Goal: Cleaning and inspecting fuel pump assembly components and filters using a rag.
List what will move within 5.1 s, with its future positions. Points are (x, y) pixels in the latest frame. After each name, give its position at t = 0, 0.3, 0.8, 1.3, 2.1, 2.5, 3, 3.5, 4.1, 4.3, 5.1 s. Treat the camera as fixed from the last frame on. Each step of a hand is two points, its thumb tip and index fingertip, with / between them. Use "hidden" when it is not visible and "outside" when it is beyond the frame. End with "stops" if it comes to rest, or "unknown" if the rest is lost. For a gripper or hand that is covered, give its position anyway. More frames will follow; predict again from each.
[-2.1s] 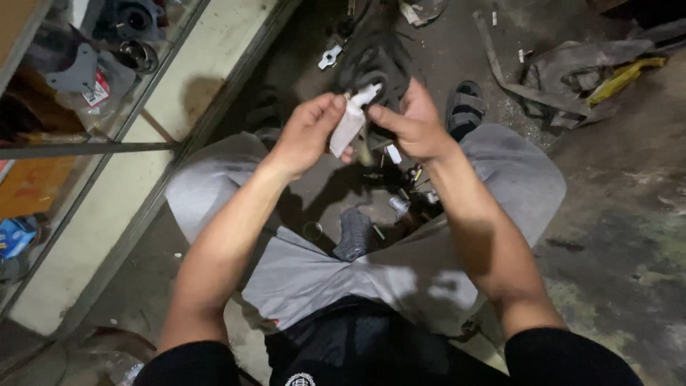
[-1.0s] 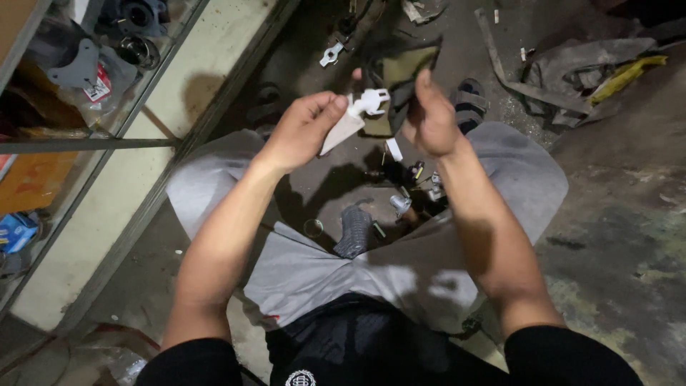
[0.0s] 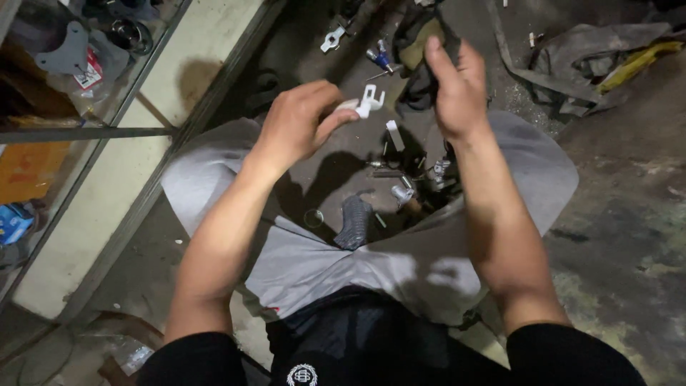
white fuel strainer with plastic connector: (357, 106) (344, 90) (348, 69) (351, 98) (338, 74) (345, 67) (339, 70) (353, 67) (342, 52) (345, 81) (364, 76)
olive and dark grey rag: (420, 54) (401, 59) (398, 50) (379, 84) (367, 67) (390, 42) (370, 61) (400, 41) (393, 58) (386, 58) (402, 72)
left hand: (356, 118)/(338, 103) (341, 91)/(337, 83) (332, 74)/(335, 66) (348, 99)/(343, 74) (331, 70)/(328, 51) (330, 66)/(328, 44) (326, 67)/(322, 45) (341, 69)/(336, 47) (335, 66)/(327, 24) (357, 102)/(342, 59) (342, 82)/(355, 64)
right hand: (431, 44)/(417, 46) (422, 53)/(408, 47) (423, 50)/(415, 66) (377, 100)/(373, 73) (375, 89)/(365, 57) (404, 46)/(400, 30) (368, 83)/(369, 59) (409, 49)/(402, 38) (384, 75)/(394, 50) (383, 69)/(380, 51) (390, 67)/(386, 55)

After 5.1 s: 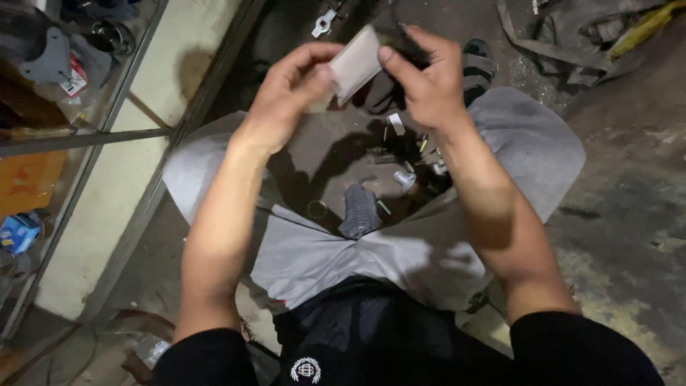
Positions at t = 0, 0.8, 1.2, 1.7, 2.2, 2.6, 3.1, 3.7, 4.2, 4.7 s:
white fuel strainer with plastic connector: (355, 64) (331, 24) (359, 42) (369, 52) (351, 36) outside outside (413, 5) outside outside
olive and dark grey rag: (394, 59) (357, 81) (359, 112) (373, 116) (377, 70) (388, 68) (389, 79) (413, 79) (437, 11) outside
left hand: (331, 72)/(344, 53) (320, 43)/(330, 28) (346, 61)/(350, 48) (358, 72)/(353, 48) (375, 70)/(348, 18) (361, 13)/outside (389, 8)/outside (400, 24)/outside outside outside
right hand: (382, 54)/(377, 42) (355, 84)/(357, 66) (369, 80)/(352, 79) (383, 75)/(362, 72) (374, 73)/(368, 70) (407, 38)/(394, 34) (406, 20)/(375, 12) (432, 20)/(391, 8) outside outside

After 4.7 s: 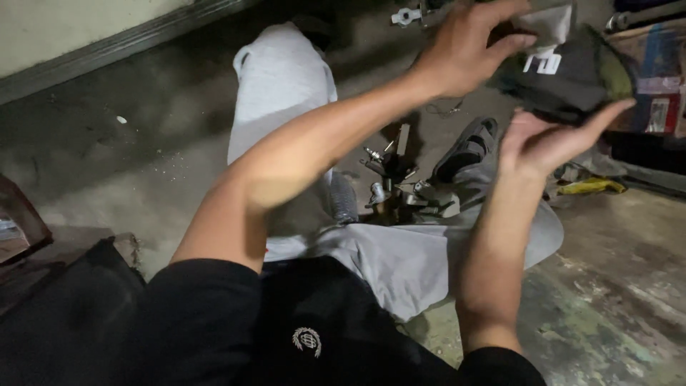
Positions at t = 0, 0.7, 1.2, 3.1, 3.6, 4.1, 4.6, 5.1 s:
white fuel strainer with plastic connector: (544, 30) (546, 55) (515, 62) hidden outside outside outside outside
olive and dark grey rag: (573, 80) (544, 93) (551, 83) (515, 100) (493, 114) (490, 118) (490, 113) (517, 98)
left hand: (529, 38)/(529, 9) (522, 69)/(540, 30) (528, 47)/(530, 43) outside outside outside outside (483, 159)/(508, 112)
right hand: (628, 104)/(607, 57) (551, 94)/(566, 65) (545, 103)/(564, 71) (550, 76)/(524, 80) (525, 90)/(502, 85) (520, 95)/(496, 92) (529, 104)/(504, 90) (553, 113)/(526, 79)

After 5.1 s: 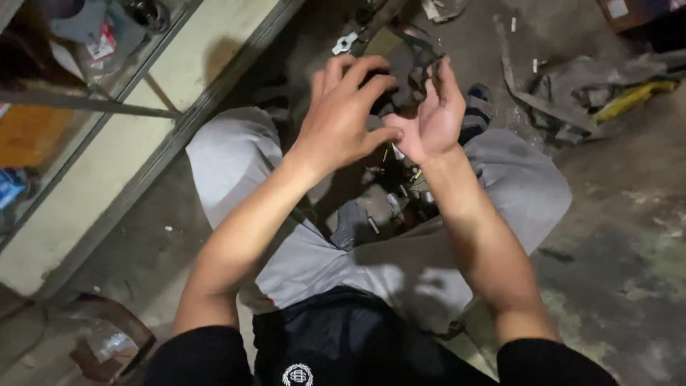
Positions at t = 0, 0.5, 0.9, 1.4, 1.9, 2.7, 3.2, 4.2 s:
olive and dark grey rag: (405, 62) (408, 87) hidden hidden hidden (440, 68) (428, 80) (421, 100)
black cylindrical pump cup: (343, 179) (343, 179) (343, 179) (417, 147) (413, 139) (413, 29) (415, 34) (415, 53)
left hand: (396, 133)/(392, 82) (413, 83)/(410, 69) (352, 41)/(344, 42) (369, 13)/(346, 25) (397, 6)/(390, 9) (406, 86)/(410, 5) (393, 76)/(396, 23) (400, 94)/(414, 26)
right hand: (446, 59)/(403, 42) (415, 108)/(424, 55) (495, 68)/(490, 80) (408, 153)/(418, 144) (402, 153)/(417, 146) (448, 61)/(437, 25) (421, 74)/(423, 49) (426, 89)/(428, 69)

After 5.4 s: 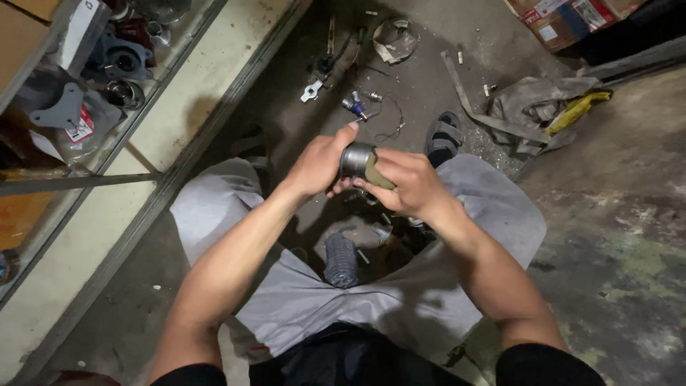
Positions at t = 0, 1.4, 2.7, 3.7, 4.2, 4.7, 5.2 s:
olive and dark grey rag: (377, 172) (397, 160) (391, 167) (380, 145) (384, 132) (429, 100) (431, 106)
black cylindrical pump cup: (359, 161) (374, 152) (376, 118) (355, 141) (356, 121) (417, 77) (421, 69)
left hand: (353, 124)/(353, 167) (364, 153)/(364, 145) (380, 149)/(364, 98) (338, 119)/(349, 118) (334, 128)/(333, 127) (316, 291)/(311, 289) (327, 305)/(324, 302)
right hand: (358, 185)/(369, 171) (371, 176)/(384, 160) (397, 136)/(384, 118) (379, 152)/(374, 130) (376, 128)/(382, 104) (430, 78)/(437, 58) (440, 74)/(441, 70)

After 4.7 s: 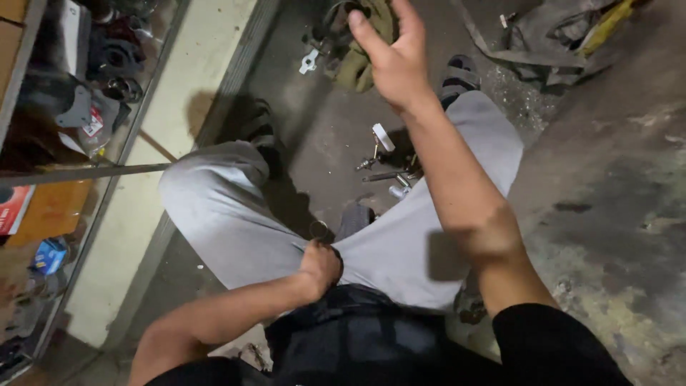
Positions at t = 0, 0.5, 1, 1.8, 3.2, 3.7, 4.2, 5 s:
olive and dark grey rag: (364, 45) (368, 50) (378, 49) (380, 44) (395, 21) (389, 33) (381, 37) (377, 49)
black cylindrical pump cup: (343, 24) (343, 14) (351, 19) (353, 21) (362, 7) (359, 16) (349, 28) (347, 38)
left hand: (336, 270)/(332, 269) (346, 282)/(345, 279) (347, 292)/(345, 289) (348, 290)/(347, 287) (262, 315)/(258, 315) unknown
right hand: (353, 20)/outside (362, 13)/(368, 8) (368, 25)/outside (366, 26)/outside (374, 13)/outside (375, 22)/outside (366, 32)/(368, 8) (361, 38)/(362, 14)

